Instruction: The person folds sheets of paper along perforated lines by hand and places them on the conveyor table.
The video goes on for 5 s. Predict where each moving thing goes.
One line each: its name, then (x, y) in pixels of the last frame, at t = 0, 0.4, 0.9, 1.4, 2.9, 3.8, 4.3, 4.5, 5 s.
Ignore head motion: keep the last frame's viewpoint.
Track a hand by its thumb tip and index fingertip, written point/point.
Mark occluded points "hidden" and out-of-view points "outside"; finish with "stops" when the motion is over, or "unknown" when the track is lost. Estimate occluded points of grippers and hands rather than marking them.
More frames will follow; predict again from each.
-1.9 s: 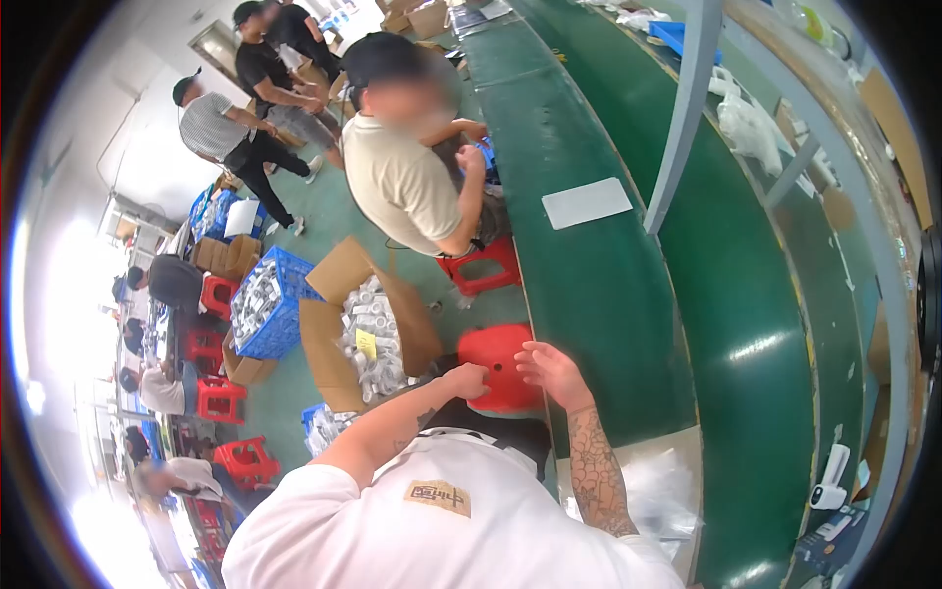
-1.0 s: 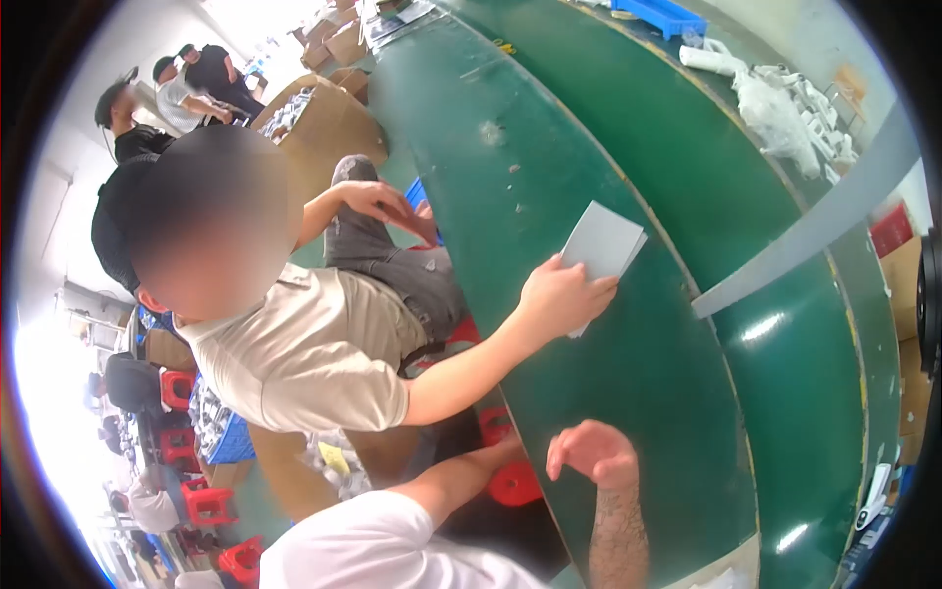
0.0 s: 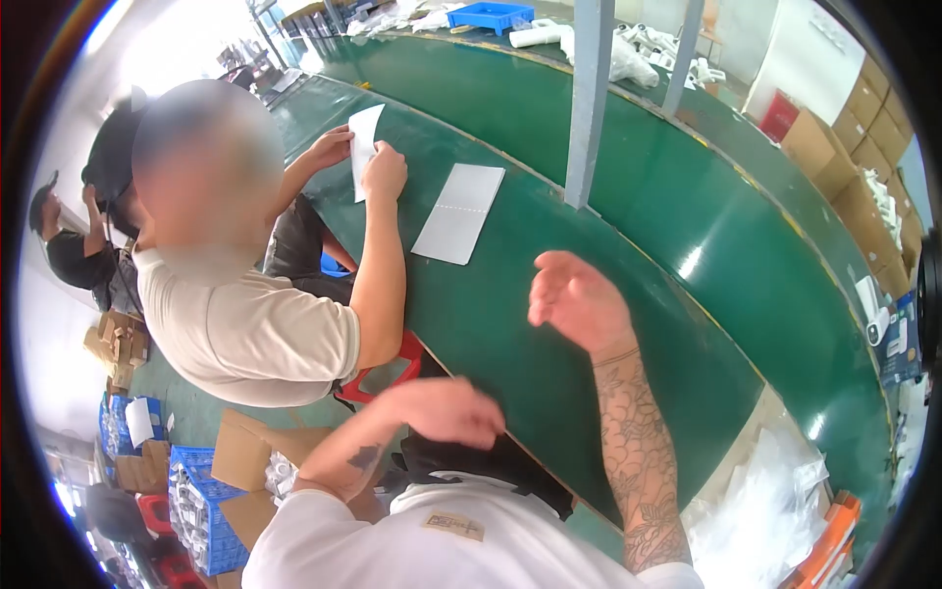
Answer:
stack of grey perforated sheets: (458, 214) (463, 208) (582, 274) (591, 275) (574, 259) stops
single grey perforated sheet: hidden hidden hidden (591, 273) (625, 289) (630, 309) (630, 308) (634, 311) (630, 275)
left hand: (488, 443)/(493, 433) (477, 231)/(449, 215) (573, 318)/(568, 288) (588, 238)/(595, 228) (600, 261)/(601, 256) (620, 268)/(626, 250) (620, 268)/(625, 251) (622, 265)/(623, 244) (601, 242)/(603, 228)
right hand: (577, 287)/(539, 265) (619, 287)/(596, 269) (614, 284)/(630, 261) (640, 266)/(646, 257) (680, 254)/(675, 240) (652, 277)/(653, 262) (650, 276)/(651, 262) (652, 270)/(656, 259) (691, 281)/(699, 268)

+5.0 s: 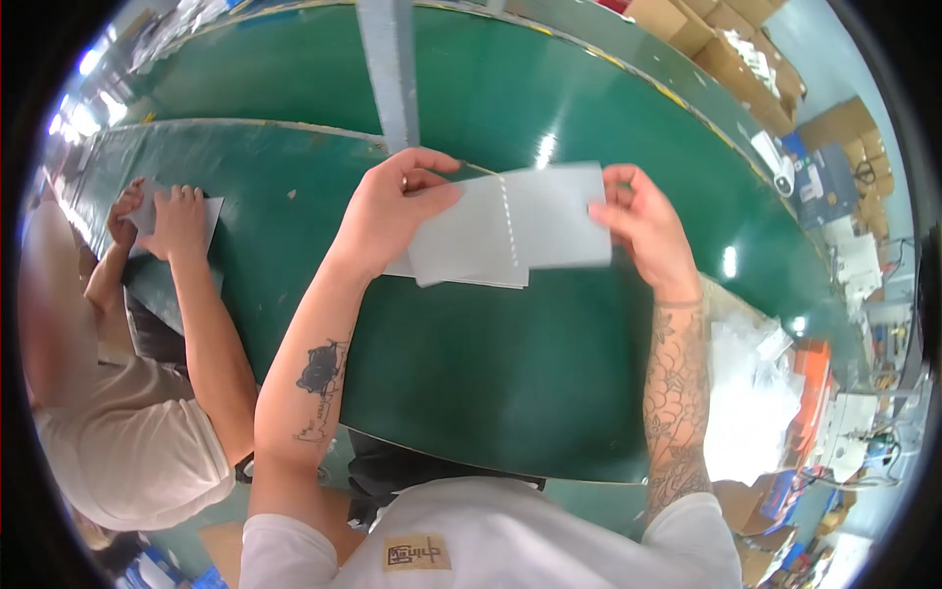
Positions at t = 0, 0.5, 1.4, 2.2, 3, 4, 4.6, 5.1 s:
single grey perforated sheet: (509, 222) (518, 267) (558, 262) (552, 264) (518, 265) (512, 260) (476, 250) (481, 250)
left hand: (456, 195)/(452, 173) (495, 221)/(490, 181) (497, 228)/(500, 207) (496, 227)/(497, 208) (476, 217)/(479, 205) (474, 195)/(471, 191) (457, 191)/(453, 190) (448, 193)/(444, 189)
right hand: (595, 205)/(597, 183) (513, 233)/(509, 197) (526, 234)/(525, 208) (530, 232)/(532, 211) (523, 236)/(526, 214) (527, 213)/(532, 189) (469, 199)/(479, 188) (473, 214)/(482, 200)

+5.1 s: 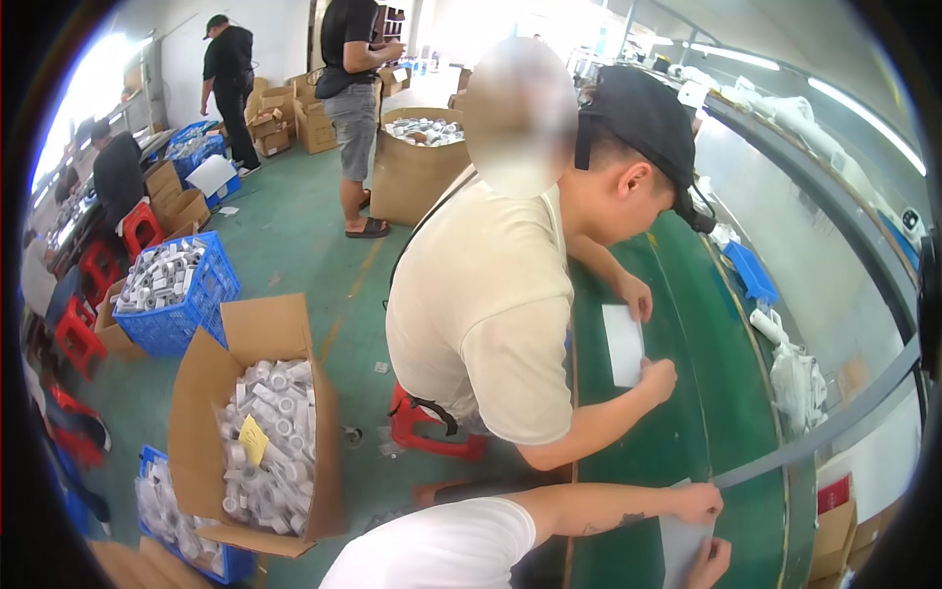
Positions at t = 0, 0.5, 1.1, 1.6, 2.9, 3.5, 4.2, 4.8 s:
single grey perforated sheet: (683, 552) (679, 554) (674, 558) (679, 557) (670, 563) (670, 564) (677, 580) (682, 569)

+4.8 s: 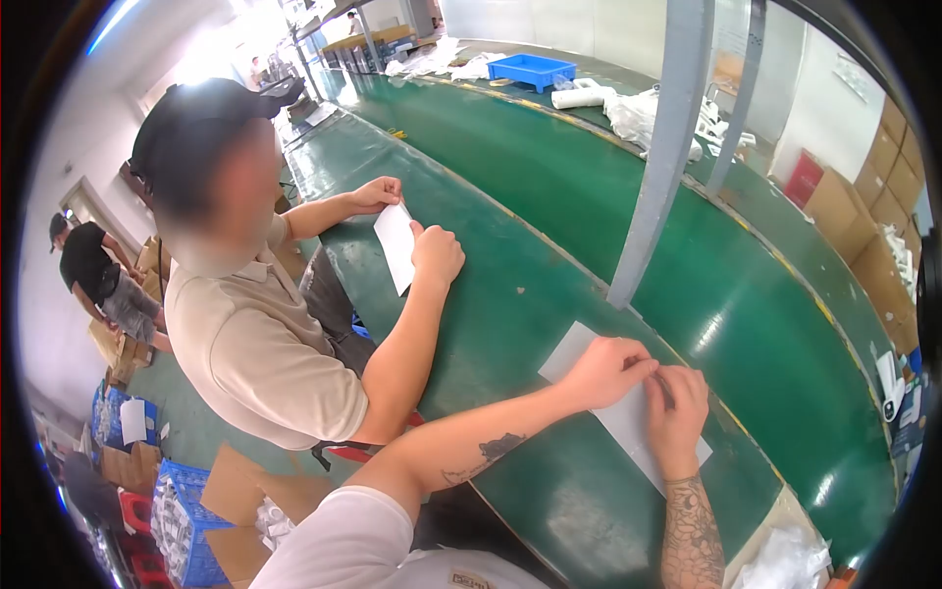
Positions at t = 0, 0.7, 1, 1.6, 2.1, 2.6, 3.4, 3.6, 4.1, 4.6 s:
left hand: (651, 366)/(645, 367) (647, 369)/(649, 363) (650, 369)/(646, 363) (648, 371)/(652, 354) (646, 374)/(658, 353) (645, 374)/(656, 355) (646, 374)/(652, 362) (647, 375)/(651, 367) (642, 375)/(645, 370) (643, 374)/(641, 365)

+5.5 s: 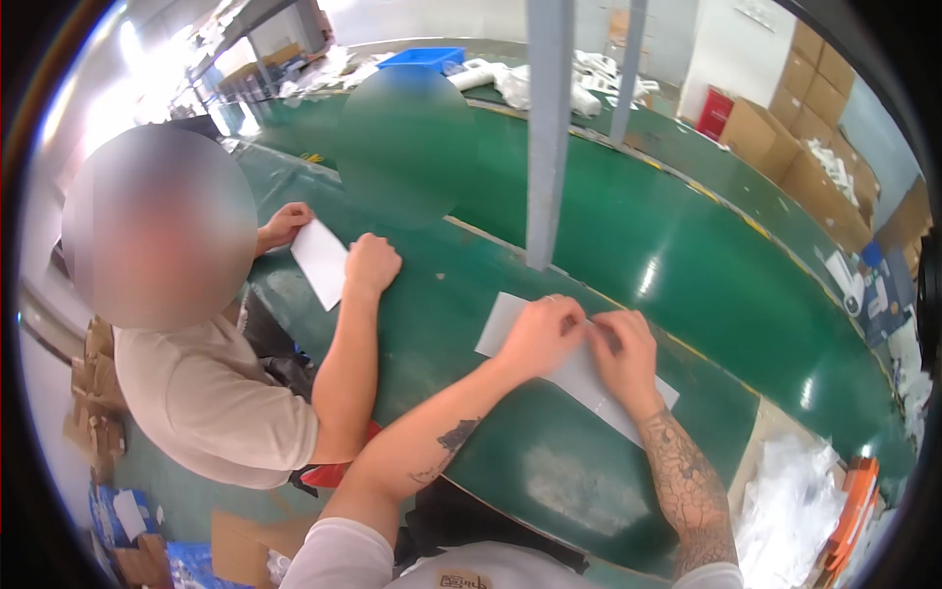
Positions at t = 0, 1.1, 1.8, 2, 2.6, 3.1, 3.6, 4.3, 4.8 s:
single grey perforated sheet: (608, 387) (604, 381) (601, 386) (606, 387) hidden hidden (556, 405) (568, 393) (591, 405)
left hand: (581, 327)/(578, 319) (574, 317)/(574, 320) (574, 328)/(575, 326) (579, 329)/(577, 323) (572, 348)/(567, 340) (555, 355)/(549, 348) (541, 413)/(540, 405) (460, 430)/(458, 425) (463, 445)/(462, 444)
right hand: (593, 330)/(599, 322) (587, 321)/(589, 310) (592, 323)/(596, 318) (587, 326)/(589, 320) (562, 359)/(562, 345) (550, 377)/(548, 362) (556, 377)/(561, 361) (563, 366)/(565, 349) (570, 356)/(571, 351)

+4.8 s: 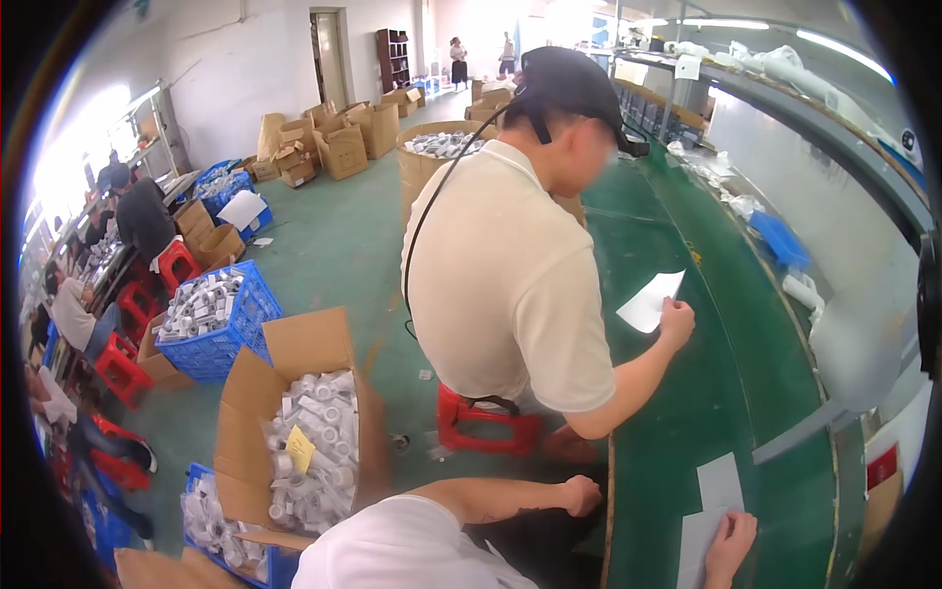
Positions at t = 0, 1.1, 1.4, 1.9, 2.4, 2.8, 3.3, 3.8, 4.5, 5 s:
single grey perforated sheet: (701, 560) (696, 552) (699, 554) (708, 547) (702, 545) (703, 544) (702, 543) (703, 542) (702, 544) (694, 523)
left hand: (584, 506)/(582, 504) (604, 498)/(616, 486) (583, 537)/(595, 529) (756, 496)/(761, 485) (741, 501)/(739, 498) (740, 500)/(738, 497) (738, 499)/(736, 497) (738, 499)/(737, 497) (735, 500)/(734, 496) (719, 478)/(727, 473)
right hand: (727, 522)/(730, 519) (729, 512)/(735, 505) (732, 510)/(736, 503) (742, 515)/(752, 507) stops

